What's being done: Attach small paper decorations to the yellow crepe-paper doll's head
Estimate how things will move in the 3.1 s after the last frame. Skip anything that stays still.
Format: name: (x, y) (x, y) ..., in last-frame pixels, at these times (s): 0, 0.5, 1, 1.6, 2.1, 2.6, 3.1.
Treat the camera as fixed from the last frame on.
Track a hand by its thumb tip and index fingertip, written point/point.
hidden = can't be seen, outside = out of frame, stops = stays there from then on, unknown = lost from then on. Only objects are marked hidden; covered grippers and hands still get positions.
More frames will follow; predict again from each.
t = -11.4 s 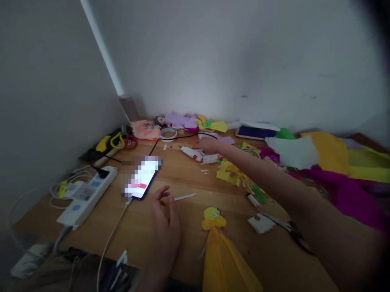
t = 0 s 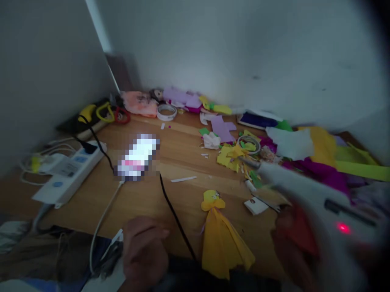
white hot glue gun: hidden outside (193, 134) stops

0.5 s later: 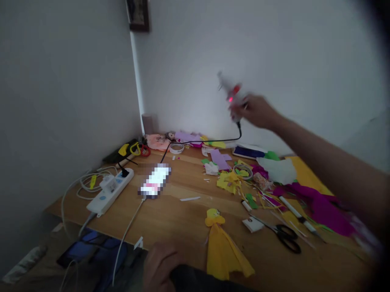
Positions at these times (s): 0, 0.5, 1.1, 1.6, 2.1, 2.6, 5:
white hot glue gun: (231, 96) (198, 163) stops
right hand: (229, 109)/(227, 108) (201, 164)/(200, 160) (211, 195)/(210, 198) (212, 196)/(211, 198) (216, 196)/(215, 197) (233, 184)/(230, 186) (218, 206)/(219, 211)

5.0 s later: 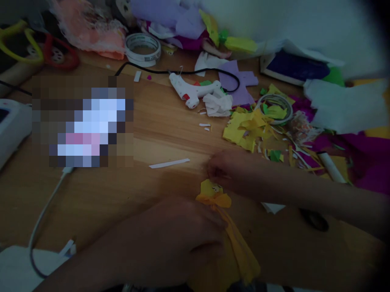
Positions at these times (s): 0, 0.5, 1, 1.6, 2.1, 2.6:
right hand: (218, 177)/(219, 184) (217, 175)/(215, 180) (211, 163)/(211, 169) (213, 173)/(216, 180) (225, 175)/(219, 182) (248, 146)/(241, 152)

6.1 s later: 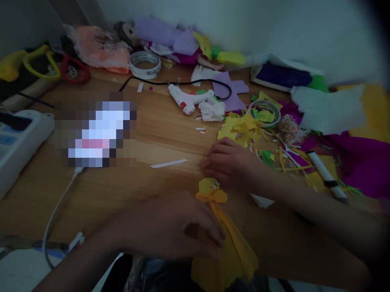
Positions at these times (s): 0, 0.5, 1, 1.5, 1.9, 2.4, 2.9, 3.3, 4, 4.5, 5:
left hand: (223, 263)/(229, 255) (191, 164)/(192, 166) (195, 171)/(199, 174) (195, 176)/(195, 179) (180, 156)/(182, 158) (188, 160)/(190, 159) (188, 160)/(187, 162) (187, 160)/(187, 162) (188, 160)/(187, 163) (188, 160)/(187, 164) (188, 159)/(186, 167)
right hand: (207, 171)/(205, 172) (199, 169)/(200, 170) (200, 172)/(200, 172) (201, 171)/(203, 174) (211, 174)/(212, 178) (208, 189)/(207, 194) (205, 188)/(204, 192) (205, 189)/(205, 194) (213, 192)/(209, 195) (213, 192)/(208, 196) (221, 183)/(216, 184)

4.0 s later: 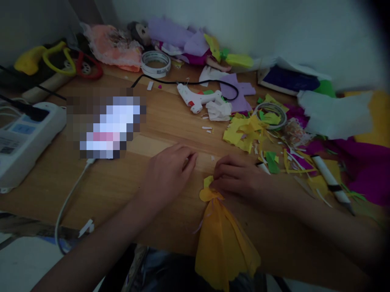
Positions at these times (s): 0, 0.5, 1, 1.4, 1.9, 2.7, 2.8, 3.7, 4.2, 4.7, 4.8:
yellow crepe-paper doll: (221, 231) (221, 231) (221, 231) (221, 231) (223, 232) (215, 239) (215, 239) (230, 236) (269, 221) (289, 184) (263, 176)
left hand: (195, 157)/(193, 160) (195, 157)/(193, 160) (195, 156)/(192, 163) (190, 149)/(189, 156) (207, 170)/(207, 175) (221, 167)/(225, 173) (221, 165)/(221, 173) (219, 169)/(219, 172) (205, 139)/(215, 139) unknown
right hand: (219, 188)/(214, 191) (218, 188)/(212, 193) (226, 179)/(221, 181) (256, 189)/(252, 186) (217, 203)/(224, 207) (217, 217)/(226, 223) (218, 218)/(227, 224) (231, 206)/(240, 216) (283, 203)/(284, 209) (296, 174)/(290, 174) (277, 186)/(276, 172)

